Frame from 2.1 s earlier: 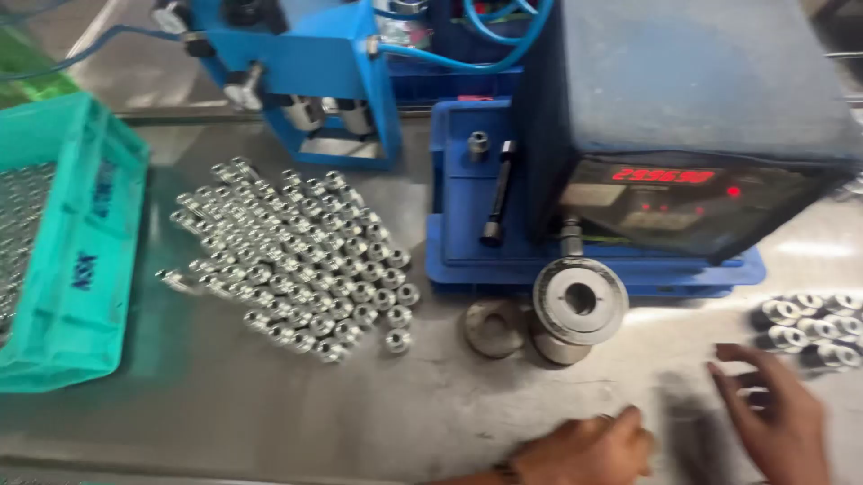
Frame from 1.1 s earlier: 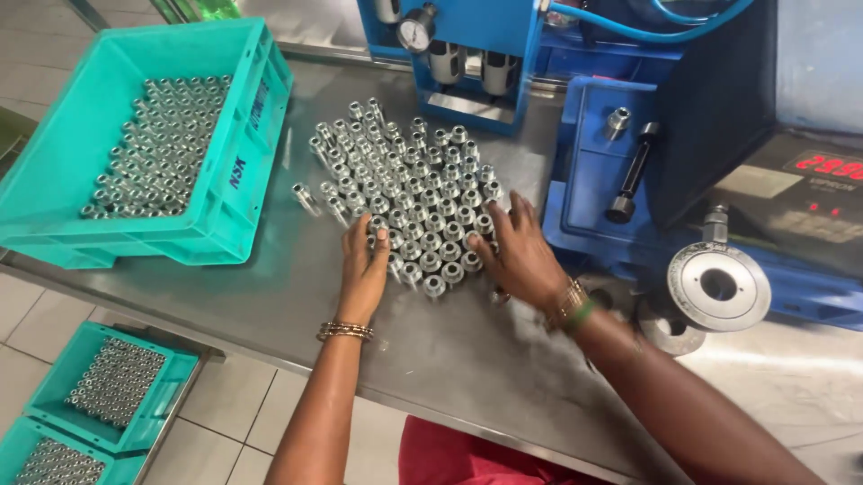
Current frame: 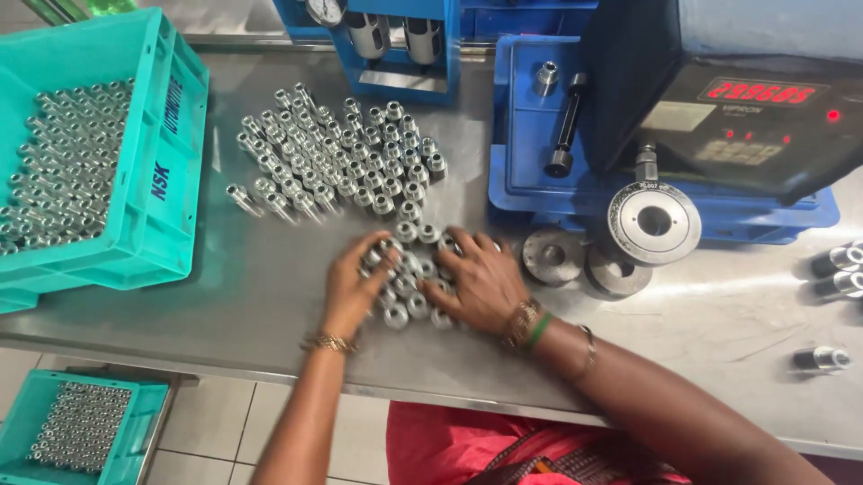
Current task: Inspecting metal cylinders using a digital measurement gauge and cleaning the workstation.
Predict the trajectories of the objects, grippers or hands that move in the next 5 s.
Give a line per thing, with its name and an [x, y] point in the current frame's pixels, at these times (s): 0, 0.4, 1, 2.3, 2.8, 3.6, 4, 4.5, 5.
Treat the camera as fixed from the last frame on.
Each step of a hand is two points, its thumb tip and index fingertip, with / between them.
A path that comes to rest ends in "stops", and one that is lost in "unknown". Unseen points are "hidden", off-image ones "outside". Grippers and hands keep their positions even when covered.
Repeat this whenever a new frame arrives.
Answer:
bunch of metal cylinders: [411, 286] [472, 323] [504, 328] [528, 261] stops
metal cylinder: hidden hidden [637, 322] [690, 205] [711, 233] [755, 289] stops
metal cylinder: hidden hidden hidden hidden [782, 267] [740, 283] stops
metal cylinder: hidden hidden hidden hidden hidden hidden hidden [566, 345] [690, 238]
left hand: [396, 254]/[388, 235] [467, 292]/[451, 261] [484, 284]/[469, 261] [670, 253]/[656, 219] [702, 225]/[692, 196] [686, 322]/[672, 310] [661, 239]/[661, 222] [648, 250]/[684, 213] [636, 316]/[666, 300]
right hand: [423, 288]/[441, 262] [496, 346]/[506, 297] [632, 369]/[634, 326] [569, 365]/[568, 337] [730, 304]/[753, 269] [670, 262]/[700, 207] [553, 383]/[539, 345] [572, 363]/[574, 327] [689, 259]/[715, 209]

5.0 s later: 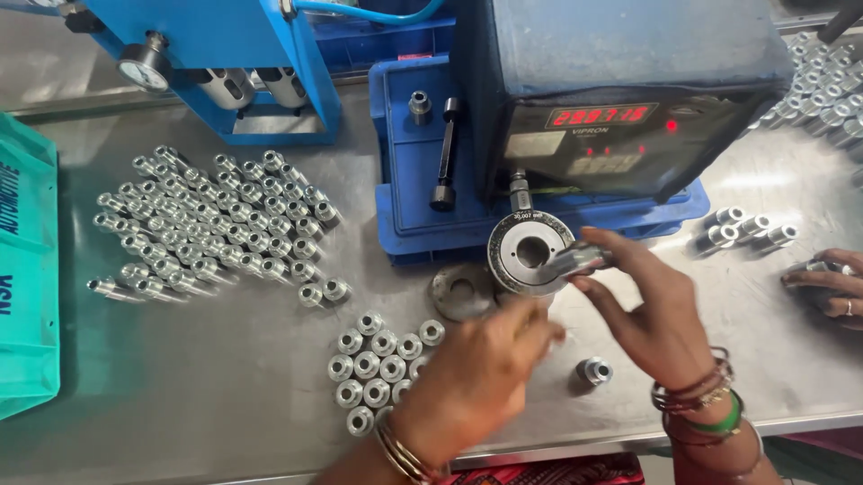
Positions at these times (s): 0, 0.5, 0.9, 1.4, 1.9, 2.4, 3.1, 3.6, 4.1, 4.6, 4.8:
metal cylinder: [573, 261] [533, 250] [548, 252] [551, 286] [555, 323] [560, 362] [569, 360] stops
metal cylinder: hidden hidden hidden [492, 382] [576, 264] [541, 247] [552, 248] [546, 291] [540, 328] [535, 360] [550, 333]
metal cylinder: hidden hidden hidden hidden hidden hidden hidden hidden [595, 315] [527, 252] [529, 252]
left hand: [533, 356]/[557, 335] [519, 301]/[520, 287] [557, 260]/[542, 244] [536, 267]/[556, 242] [549, 307]/[531, 281] [550, 364]/[553, 340] [556, 265]/[545, 234] [544, 277]/[561, 253] [538, 270]/[566, 244] [529, 386]/[549, 358] [533, 350]/[532, 329]
right hand: [576, 283]/[590, 229] [536, 279]/[534, 220] [478, 402]/[467, 377] [492, 397]/[484, 371] [567, 283]/[580, 232] [544, 272]/[528, 228] [477, 379]/[463, 364] [481, 374]/[472, 367] [575, 355]/[568, 308] [529, 273]/[530, 226] [535, 282]/[522, 228]

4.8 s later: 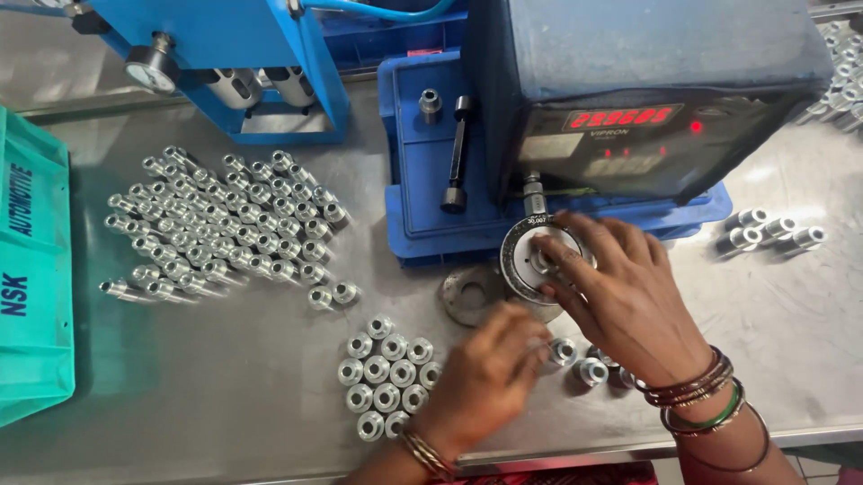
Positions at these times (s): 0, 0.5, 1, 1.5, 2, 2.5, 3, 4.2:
metal cylinder: [545, 256] hidden hidden hidden [554, 349] stops
metal cylinder: hidden [459, 435] [470, 432] [621, 266] [543, 252] hidden hidden hidden
metal cylinder: hidden hidden hidden hidden hidden hidden [510, 404] [541, 260]
left hand: [546, 355]/[545, 334] [573, 272]/[559, 252] [549, 275]/[583, 237] [557, 261]/[563, 236] [549, 363]/[554, 343] [564, 265]/[563, 250] [543, 280]/[572, 246] [520, 280]/[512, 254]
right hand: [549, 286]/[537, 231] [487, 430]/[468, 400] [480, 440]/[464, 409] [618, 291]/[636, 239] [553, 276]/[548, 227] [782, 267]/[778, 257] [768, 273]/[761, 255] [760, 293]/[745, 266]

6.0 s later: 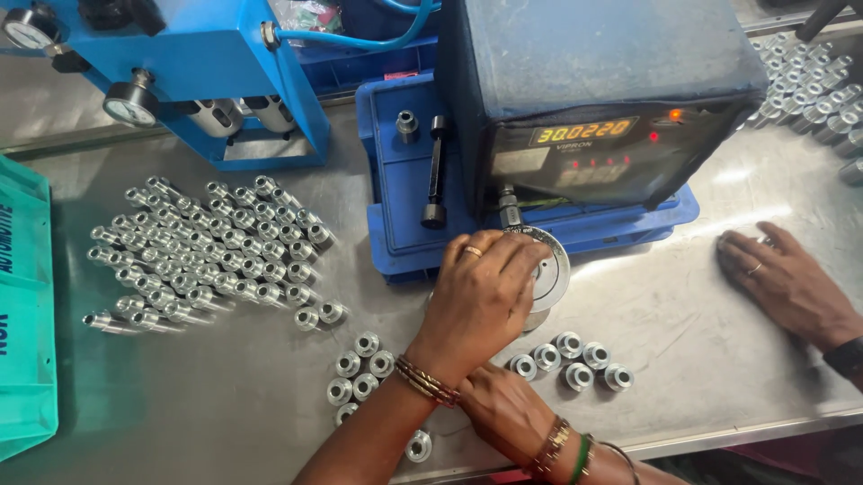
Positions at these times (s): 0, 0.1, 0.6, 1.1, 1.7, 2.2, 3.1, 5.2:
metal cylinder: hidden [465, 408] [540, 278] [530, 267] [520, 270] [525, 264] [438, 370] [561, 358]
metal cylinder: hidden hidden hidden hidden [419, 397] [433, 396] [461, 393] [522, 267]
left hand: [530, 278]/[544, 249] [528, 277]/[547, 256] [510, 317]/[505, 292] [474, 368]/[466, 342] [533, 394]/[548, 354] [542, 284]/[526, 254] [440, 381]/[433, 358] [475, 346]/[478, 326]
right hand: [737, 277]/[715, 269] [709, 303]/[677, 300] [540, 298]/[537, 246] [539, 295]/[518, 254] [574, 397]/[564, 380] [507, 403]/[492, 380] [468, 410]/[454, 377] [528, 313]/[524, 268]

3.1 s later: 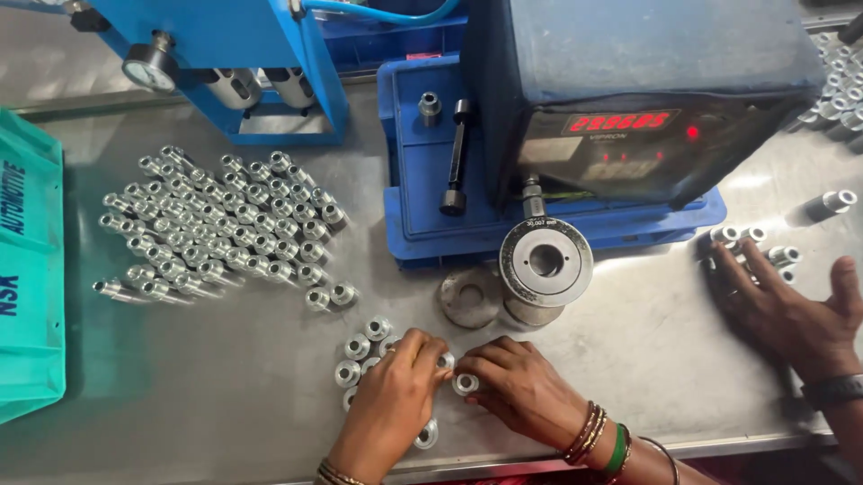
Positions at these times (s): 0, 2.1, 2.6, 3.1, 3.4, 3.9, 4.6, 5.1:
metal cylinder: [444, 360] [572, 354] stops
metal cylinder: [467, 384] [538, 259] hidden hidden hidden [497, 346] [536, 374] [536, 374]
metal cylinder: hidden hidden hidden hidden [562, 358] [544, 265] hidden hidden
left hand: [447, 371]/[440, 347] [487, 336]/[490, 317] [570, 275]/[557, 259] [554, 290]/[581, 246] [552, 293]/[579, 252] [500, 358]/[498, 342] [572, 277]/[558, 250] [543, 286]/[573, 256]
right hand: [472, 402]/[460, 368] [540, 306]/[540, 261] [855, 237]/[787, 219] [853, 238]/[780, 224] [849, 241]/[781, 229] [544, 287]/[545, 242] [856, 239]/[779, 219] [846, 234]/[774, 222]

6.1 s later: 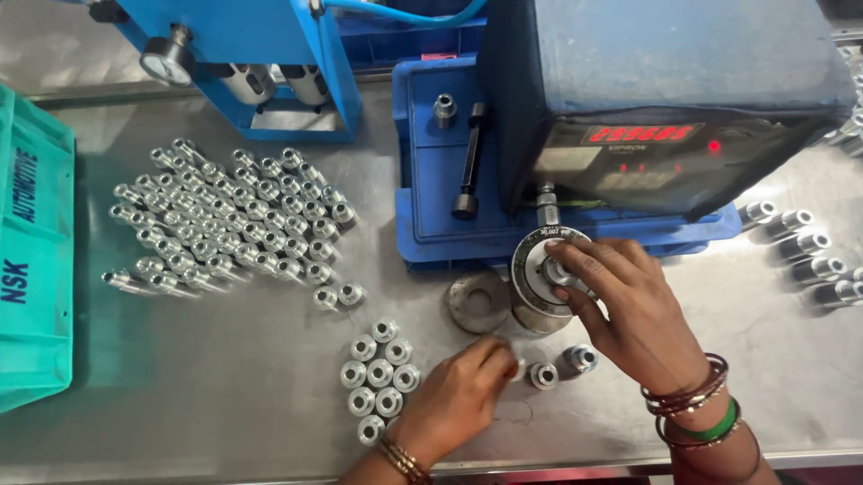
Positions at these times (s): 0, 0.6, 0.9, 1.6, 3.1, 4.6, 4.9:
metal cylinder: [514, 366] [531, 361] stops
metal cylinder: [558, 269] [551, 266] hidden hidden [512, 370] stops
left hand: [503, 375]/[504, 362] [546, 276]/[561, 245] [586, 287]/[573, 258] [573, 299]/[588, 265] [587, 283]/[580, 254] [494, 406]/[500, 387] [536, 412]/[511, 348]
right hand: [559, 293]/[556, 244] [541, 345]/[550, 284] [462, 423]/[449, 401] [456, 412]/[440, 394] [442, 437]/[427, 423] [563, 307]/[568, 252] [571, 292]/[551, 247]

